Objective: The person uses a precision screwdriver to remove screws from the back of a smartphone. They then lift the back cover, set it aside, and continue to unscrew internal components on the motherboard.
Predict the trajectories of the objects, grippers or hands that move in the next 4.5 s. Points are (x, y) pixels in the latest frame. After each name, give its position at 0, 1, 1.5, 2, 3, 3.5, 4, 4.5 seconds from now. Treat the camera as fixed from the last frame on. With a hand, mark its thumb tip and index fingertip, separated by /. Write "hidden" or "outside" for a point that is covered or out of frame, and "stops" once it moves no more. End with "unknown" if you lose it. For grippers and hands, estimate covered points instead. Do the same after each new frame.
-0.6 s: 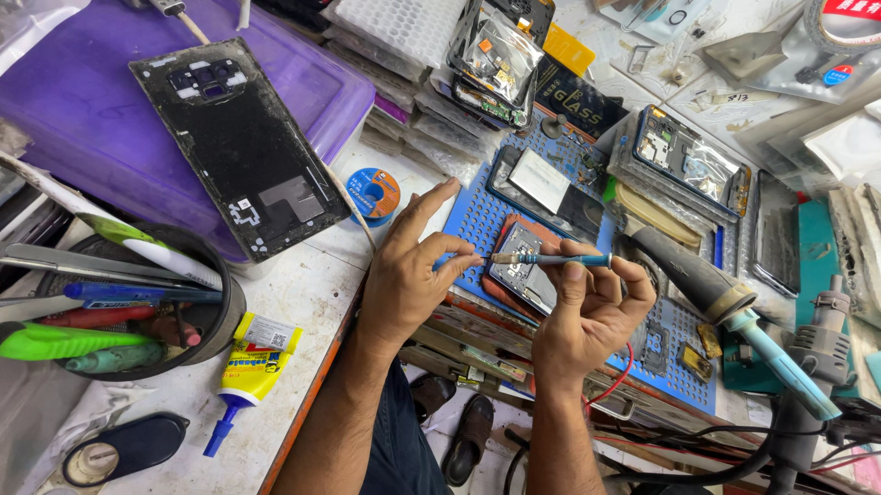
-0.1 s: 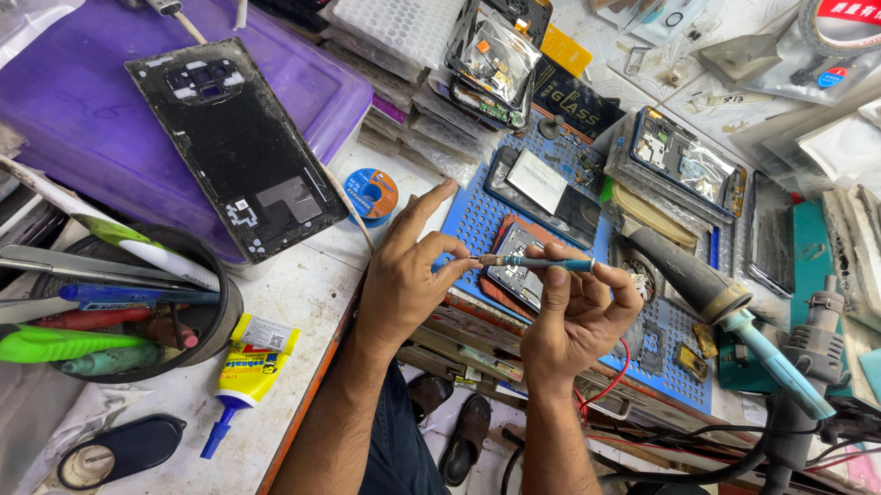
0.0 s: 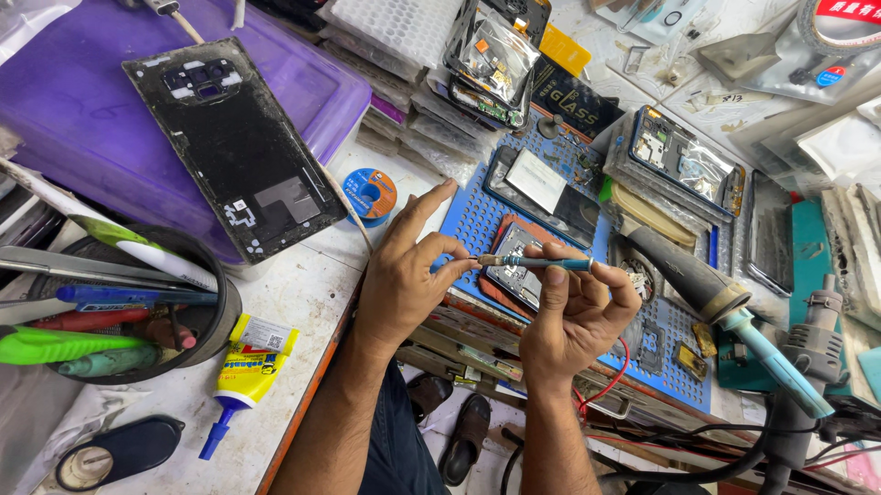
blue precision screwdriver: (531, 261) (562, 233) (557, 227) (557, 223) (555, 227) (557, 231) (541, 249) (579, 255)
left hand: (478, 266)/(456, 256) (492, 290)/(483, 239) (492, 287)/(483, 247) (492, 288)/(483, 214) (494, 298)/(471, 195) (448, 275)/(459, 186) (467, 277)/(478, 220) (488, 270)/(483, 256)
right hand: (554, 270)/(595, 265) (570, 241)/(613, 218) (563, 235)/(603, 209) (553, 228)/(602, 202) (548, 233)/(598, 204) (557, 238)/(604, 212) (542, 258)/(591, 234) (586, 264)/(649, 245)

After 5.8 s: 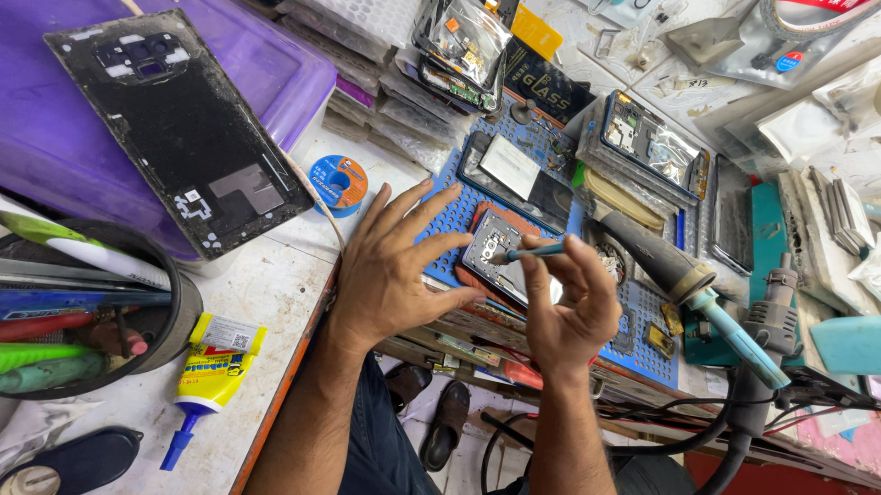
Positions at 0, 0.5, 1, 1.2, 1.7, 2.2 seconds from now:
right hand: (529, 262)/(574, 237) (546, 250)/(590, 219) (542, 246)/(587, 220) (537, 246)/(587, 220) (539, 249)/(585, 223) (532, 254)/(582, 225)

